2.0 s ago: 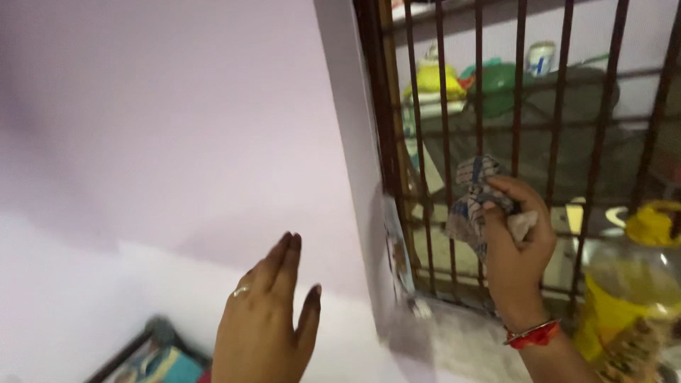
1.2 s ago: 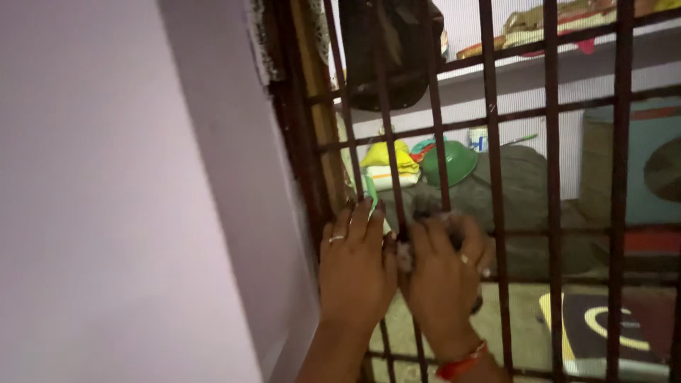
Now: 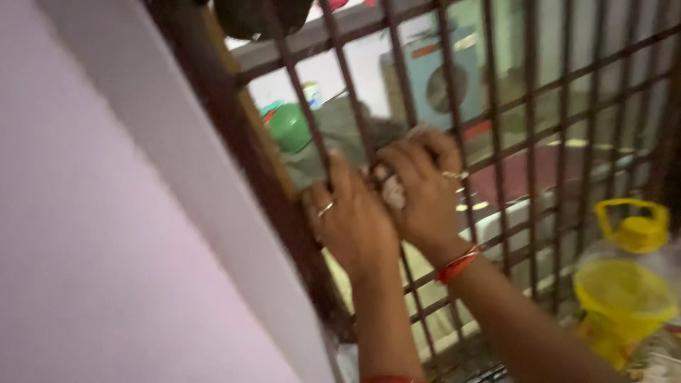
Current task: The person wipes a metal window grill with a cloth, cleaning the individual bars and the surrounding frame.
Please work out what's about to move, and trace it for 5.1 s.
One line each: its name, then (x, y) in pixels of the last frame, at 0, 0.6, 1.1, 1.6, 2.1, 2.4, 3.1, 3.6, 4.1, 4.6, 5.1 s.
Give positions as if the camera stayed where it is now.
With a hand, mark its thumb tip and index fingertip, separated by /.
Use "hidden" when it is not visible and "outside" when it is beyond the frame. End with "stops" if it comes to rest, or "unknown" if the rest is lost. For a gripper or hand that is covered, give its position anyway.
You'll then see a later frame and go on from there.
grey checked cloth: (399, 165) (422, 179) (388, 198) outside outside outside outside outside outside outside (271, 48)
left hand: (357, 177)/(348, 166) (385, 200)/(366, 179) (353, 223)/(345, 208) outside outside outside outside outside outside outside outside
right hand: (376, 172)/(383, 151) (401, 193)/(408, 166) (388, 217)/(378, 195) outside outside outside outside outside outside outside (301, 43)/outside

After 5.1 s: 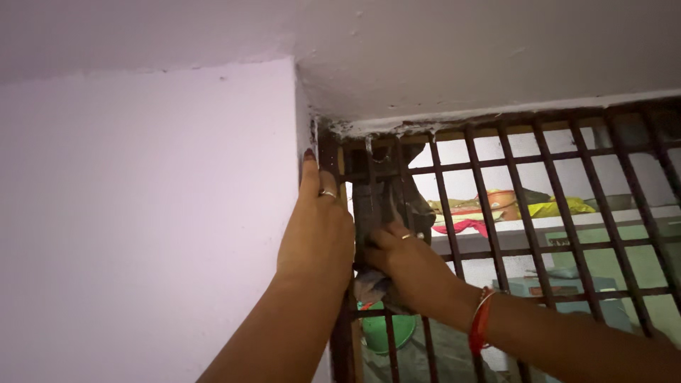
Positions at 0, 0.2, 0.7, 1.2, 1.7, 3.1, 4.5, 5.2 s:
grey checked cloth: (372, 282) (369, 225) (373, 283) (371, 282) (373, 239) (359, 282) (368, 344) (368, 360)
left hand: (338, 241)/(320, 214) (335, 249)/(320, 222) (335, 247)/(320, 217) (330, 245)/(317, 226) (337, 263)/(319, 239) (329, 239)/(318, 222) (323, 242)/(314, 226) (324, 260)/(318, 235)
right hand: (389, 282)/(360, 253) (379, 235)/(361, 207) (384, 290)/(357, 254) (389, 284)/(358, 254) (385, 250)/(366, 211) (377, 278)/(354, 256) (376, 355)/(357, 314) (380, 358)/(362, 327)

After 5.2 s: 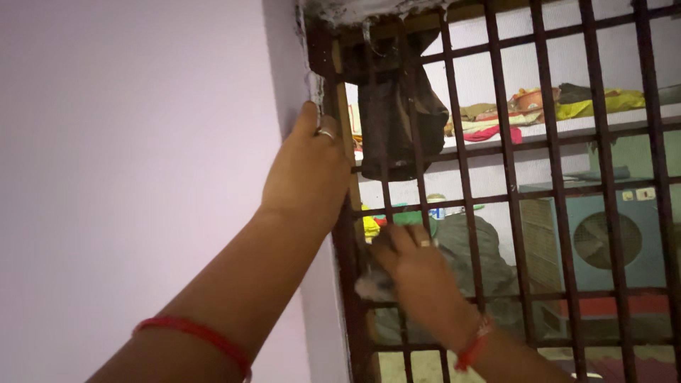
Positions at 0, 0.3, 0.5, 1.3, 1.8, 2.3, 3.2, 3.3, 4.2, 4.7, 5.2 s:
grey checked cloth: (376, 274) (375, 258) (381, 293) (382, 326) (382, 314) (383, 341) (393, 324) (390, 327) (390, 342) stops
left hand: (327, 183)/(321, 156) (327, 183)/(323, 154) (329, 179)/(323, 160) (340, 254)/(342, 227) (367, 254)/(367, 207) (360, 271)/(358, 225) (363, 267)/(358, 238) (363, 262)/(365, 240) (357, 264)/(394, 236) (375, 263)/(419, 219) (376, 261)/(419, 221)
right hand: (388, 273)/(371, 246) (374, 266)/(372, 230) (385, 304)/(377, 269) (385, 328)/(373, 294) (386, 321)/(379, 287) (397, 350)/(380, 317) (389, 337)/(393, 298) (395, 341)/(389, 304) (396, 357)/(386, 319) stops

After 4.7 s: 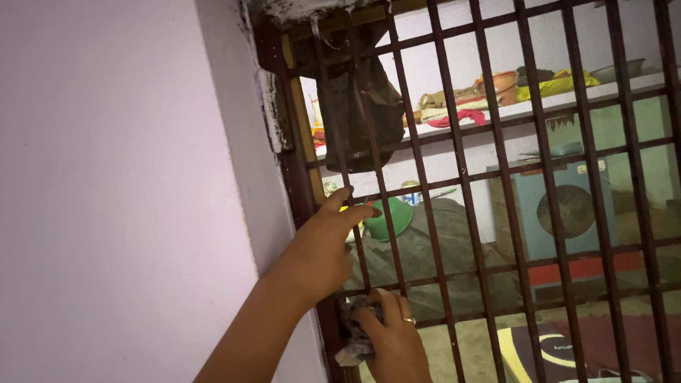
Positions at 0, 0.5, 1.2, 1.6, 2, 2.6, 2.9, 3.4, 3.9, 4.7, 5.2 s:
grey checked cloth: (359, 330) (359, 327) (360, 328) (360, 331) (359, 338) (356, 339) (356, 314) (359, 318) (365, 370) (381, 370) outside
left hand: (335, 258)/(375, 210) (336, 256)/(375, 212) (331, 255)/(373, 217) (347, 258)/(368, 221) (339, 244)/(367, 214) (329, 270)/(350, 249) (331, 259)/(343, 253) (328, 265)/(340, 249) (319, 263)/(333, 259) (363, 305)/(359, 261) (361, 299)/(362, 257)
right hand: (365, 341)/(356, 311) (366, 343)/(354, 309) (366, 339)/(356, 314) (371, 344)/(353, 315) (368, 354)/(354, 323) (361, 352)/(351, 320) (348, 336)/(357, 299) (359, 340)/(359, 303) outside/(362, 346) (388, 382)/(377, 331) outside/(375, 378)

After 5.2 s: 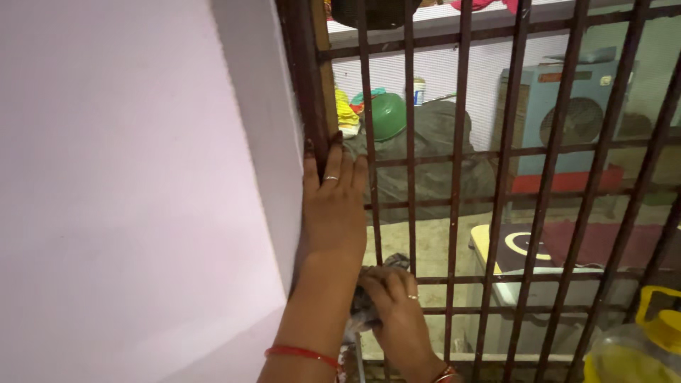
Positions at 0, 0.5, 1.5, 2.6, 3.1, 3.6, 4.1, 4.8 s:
grey checked cloth: (370, 296) (369, 297) (373, 325) (408, 235) (409, 242) (410, 255) (373, 209) (325, 294)
left hand: (354, 201)/(359, 155) (349, 204)/(357, 157) (353, 202)/(360, 156) (366, 197)/(355, 149) (366, 192)/(358, 155) (367, 194)/(363, 157) (332, 203)/(336, 138) (254, 267)/(246, 225)
right hand: (376, 317)/(362, 276) (380, 326)/(362, 288) (372, 360)/(367, 307) (395, 236)/(401, 220) (391, 237)/(405, 222) (404, 252)/(413, 230) (379, 221)/(401, 181) (341, 277)/(333, 245)

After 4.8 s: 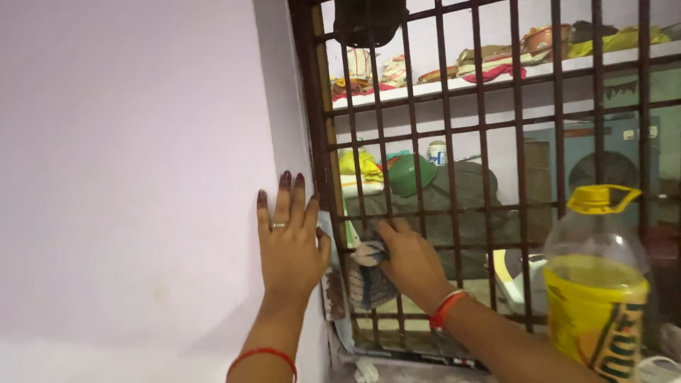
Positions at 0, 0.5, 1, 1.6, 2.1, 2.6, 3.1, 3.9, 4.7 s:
grey checked cloth: (369, 274) (363, 283) (365, 261) (363, 257) (371, 270) (367, 282) (358, 285) (360, 316) (358, 318)
left hand: (315, 231)/(313, 195) (312, 229)/(313, 212) (308, 236)/(310, 219) (310, 239)/(311, 222) (307, 239)/(310, 224) (307, 247)/(311, 221) (303, 246)/(308, 222) (296, 240)/(301, 235) (295, 238)/(298, 237)
right hand: (384, 260)/(377, 230) (371, 267)/(364, 259) (367, 266)/(356, 253) (369, 271)/(354, 255) (366, 289)/(356, 277) (367, 299)/(356, 283) (366, 300)/(351, 269) (368, 330)/(351, 308) (368, 329)/(350, 306)

